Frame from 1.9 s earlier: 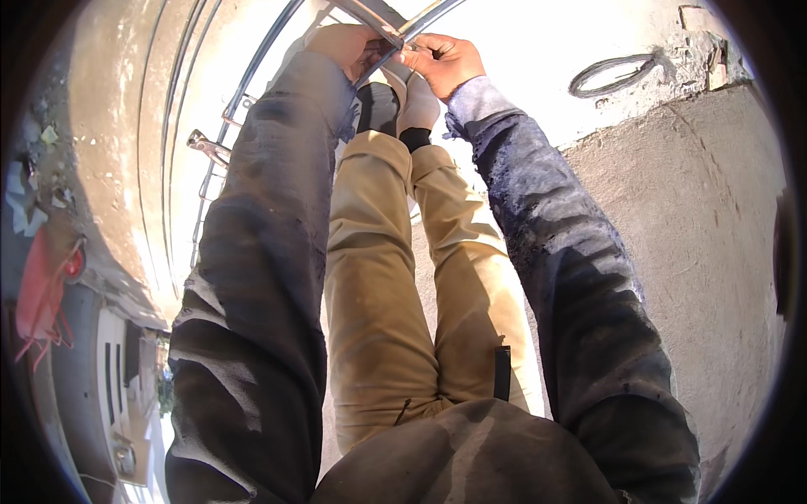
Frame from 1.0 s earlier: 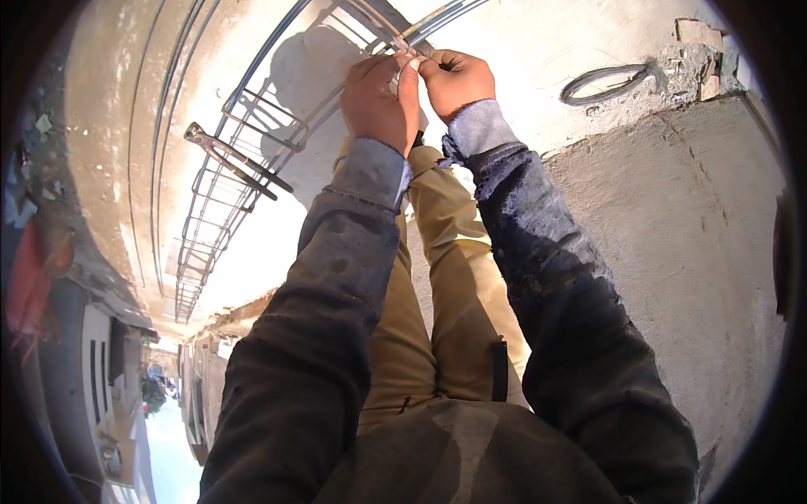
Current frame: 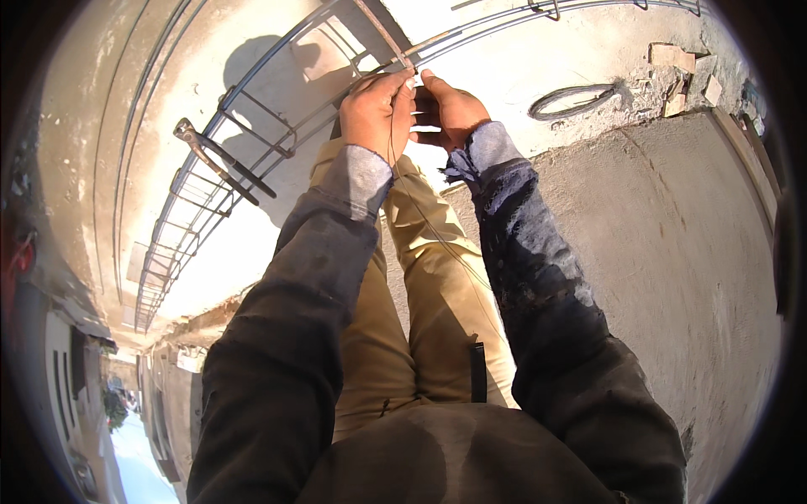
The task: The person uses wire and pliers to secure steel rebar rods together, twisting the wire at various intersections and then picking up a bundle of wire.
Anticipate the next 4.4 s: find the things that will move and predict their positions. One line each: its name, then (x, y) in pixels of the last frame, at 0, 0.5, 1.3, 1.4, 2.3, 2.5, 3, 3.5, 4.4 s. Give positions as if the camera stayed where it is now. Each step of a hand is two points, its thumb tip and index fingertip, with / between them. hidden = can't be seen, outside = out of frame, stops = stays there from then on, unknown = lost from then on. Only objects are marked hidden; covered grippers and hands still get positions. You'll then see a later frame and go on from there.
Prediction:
steel pincer pliers: (219, 159) (219, 159) (219, 159) (219, 159) (219, 159) (208, 153) (199, 174) (223, 140) (673, 227)
thin strand of tie wire: (395, 151) (395, 158) (442, 79) (441, 82) (433, 79) (474, 158) (464, 142) (442, 82) hidden
left hand: (410, 85)/(414, 76) (395, 89)/(402, 89) (439, 91)/(454, 98) (445, 89)/(459, 97) (238, 159)/(211, 162) (250, 139)/(232, 148) (242, 163)/(230, 171) (286, 137)/(269, 135) (566, 184)/(538, 132)
right hand: (425, 73)/(406, 92) (419, 73)/(413, 87) (430, 57)/(437, 73) (424, 65)/(432, 84) (430, 82)/(439, 79) (435, 64)/(430, 89) (434, 76)/(430, 87) (437, 85)/(445, 93) (652, 205)/(659, 204)

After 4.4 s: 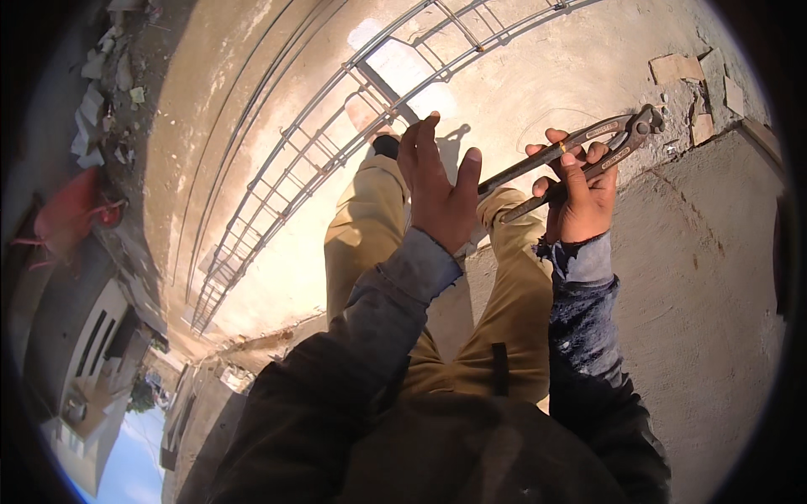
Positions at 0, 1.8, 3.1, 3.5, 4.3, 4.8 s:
steel pincer pliers: (580, 154) (416, 148) (423, 127) (428, 151) (433, 142) (438, 135)
left hand: (472, 156)/(434, 120) (417, 186)/(413, 187) (404, 120)/(423, 124) (426, 106)/(429, 117) (419, 99)/(432, 114) (419, 103)/(439, 114)
right hand: (568, 154)/(585, 154) (439, 156)/(436, 147) (451, 163)/(462, 138) (436, 180)/(434, 183) (445, 170)/(455, 167) (466, 174)/(471, 163)

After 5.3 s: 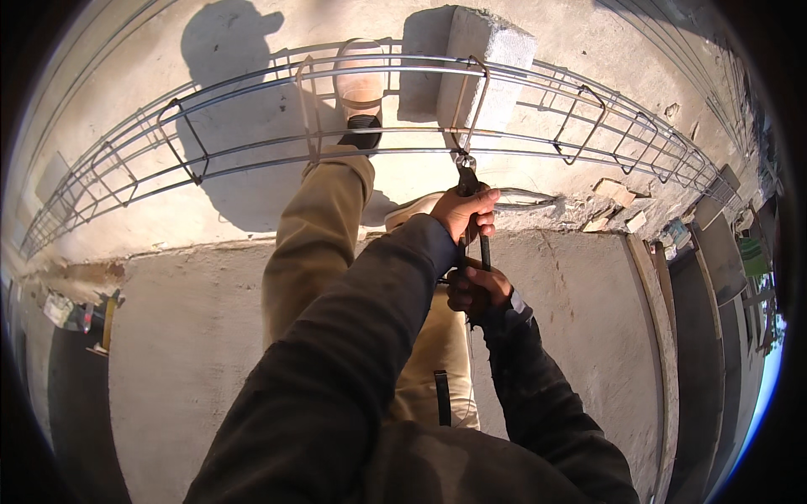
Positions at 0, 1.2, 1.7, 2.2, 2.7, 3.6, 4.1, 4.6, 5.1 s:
steel pincer pliers: (473, 214) (483, 213) (479, 220) (458, 220) (238, 168) (293, 106) stops
thin strand of tie wire: hidden hidden hidden (431, 207) (465, 169) (457, 111) (446, 57) (442, 56) (437, 77)
left hand: (495, 188)/(489, 198) (505, 181)/(494, 195) (491, 193)/(493, 201) (430, 214)/(455, 182) (239, 147)/(218, 146) (396, 63)/(396, 40) (485, 49)/(464, 46) (474, 53)/(443, 51) (470, 87)/(448, 96)
right hand: (474, 268)/(461, 266) (474, 278)/(495, 251) (469, 279)/(493, 251) (454, 233)/(454, 211) (493, 178)/(481, 165) (478, 126)/(464, 114) (463, 74)/(450, 69) (463, 84)/(454, 77) (457, 82)/(450, 86)

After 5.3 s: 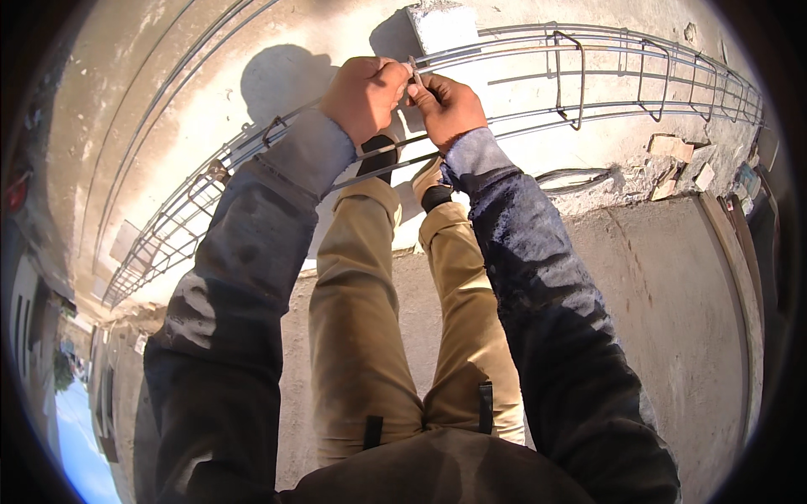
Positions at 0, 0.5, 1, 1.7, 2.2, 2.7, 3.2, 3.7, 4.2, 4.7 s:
steel pincer pliers: (223, 175) (223, 175) (223, 175) (223, 175) (223, 175) (223, 175) (223, 175) (223, 175) (223, 175) (248, 202)
thin strand of tie wire: (410, 78) (400, 99) (402, 96) (399, 83) (408, 72) (293, 65) (173, 85) (371, 58) (388, 56) (397, 70)
left hand: (410, 72)/(396, 93) (400, 110)/(389, 114) (393, 98)/(376, 108) (401, 72)/(396, 84) (400, 72)/(396, 66) (398, 81)/(415, 69) (403, 56)/(393, 60) (358, 66)/(370, 38) (381, 44)/(380, 35) (408, 62)/(400, 56)
right hand: (412, 89)/(414, 95) (411, 90)/(416, 97) (412, 88)/(427, 95) (409, 94)/(419, 97) (441, 79)/(442, 79) (359, 19)/(359, 14) (576, 127)/(575, 113) (478, 271)/(476, 265) (333, 259)/(325, 237) (258, 222)/(255, 207)

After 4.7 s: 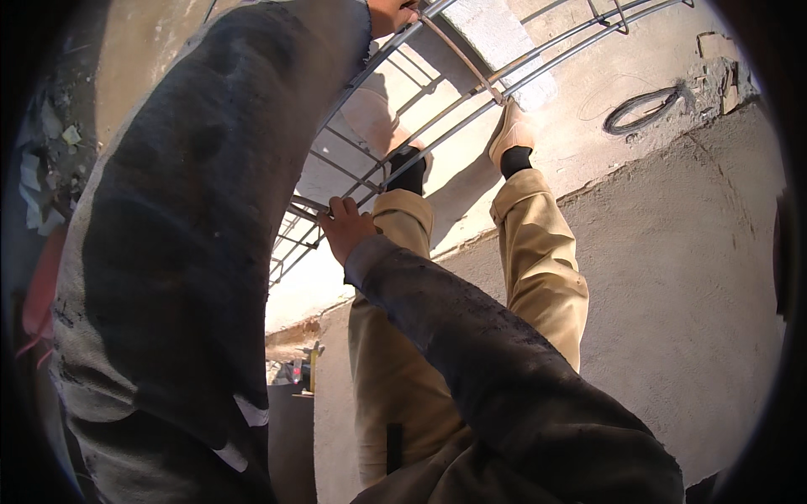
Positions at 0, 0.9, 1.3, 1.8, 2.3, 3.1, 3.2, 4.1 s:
steel pincer pliers: (309, 209) outside outside outside outside outside outside outside
thin strand of tie wire: (414, 30) (443, 50) (463, 36) (474, 17) hidden hidden hidden hidden
left hand: (421, 17)/(412, 16) (454, 62)/(449, 81) (511, 30)/(518, 59) outside/(514, 8) outside outside outside outside
right hand: (336, 230)/(330, 216) outside outside outside outside unknown

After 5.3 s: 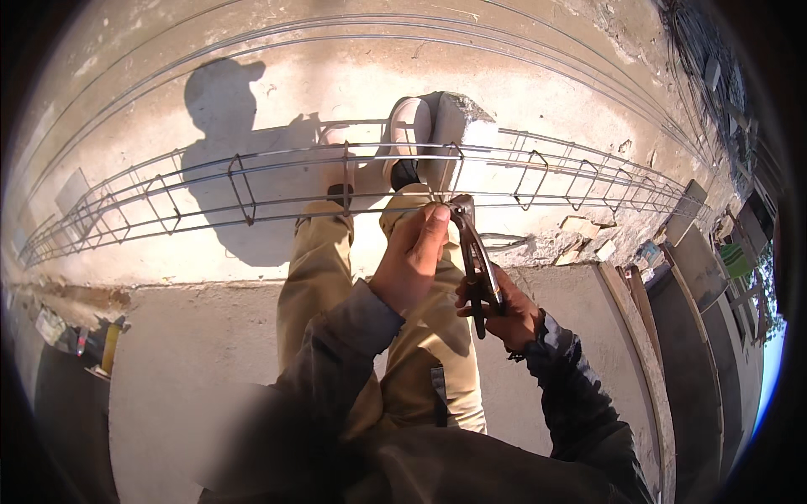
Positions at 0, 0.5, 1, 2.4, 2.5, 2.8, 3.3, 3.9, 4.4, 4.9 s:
steel pincer pliers: (477, 262) (478, 157) (544, 214) stops
thin strand of tie wire: (440, 202) (415, 331) (505, 286) (505, 194) (505, 193) (502, 196) (501, 203) (496, 204) (497, 198) (498, 196)
left hand: (444, 211)/(452, 225) (358, 236)/(372, 248) (526, 237)/(523, 228) (513, 183)/(508, 193) (510, 191)/(506, 195) (506, 208)/(495, 209) (507, 211)/(499, 207) (493, 209)/(490, 202) (492, 203)/(488, 198) (497, 189)/(492, 196)
right hand: (485, 319)/(474, 260) (466, 203)/(477, 175) (517, 249)/(510, 242) (501, 189)/(498, 182) (501, 189)/(499, 182) (501, 196)/(500, 188) (502, 201)/(502, 198) stops

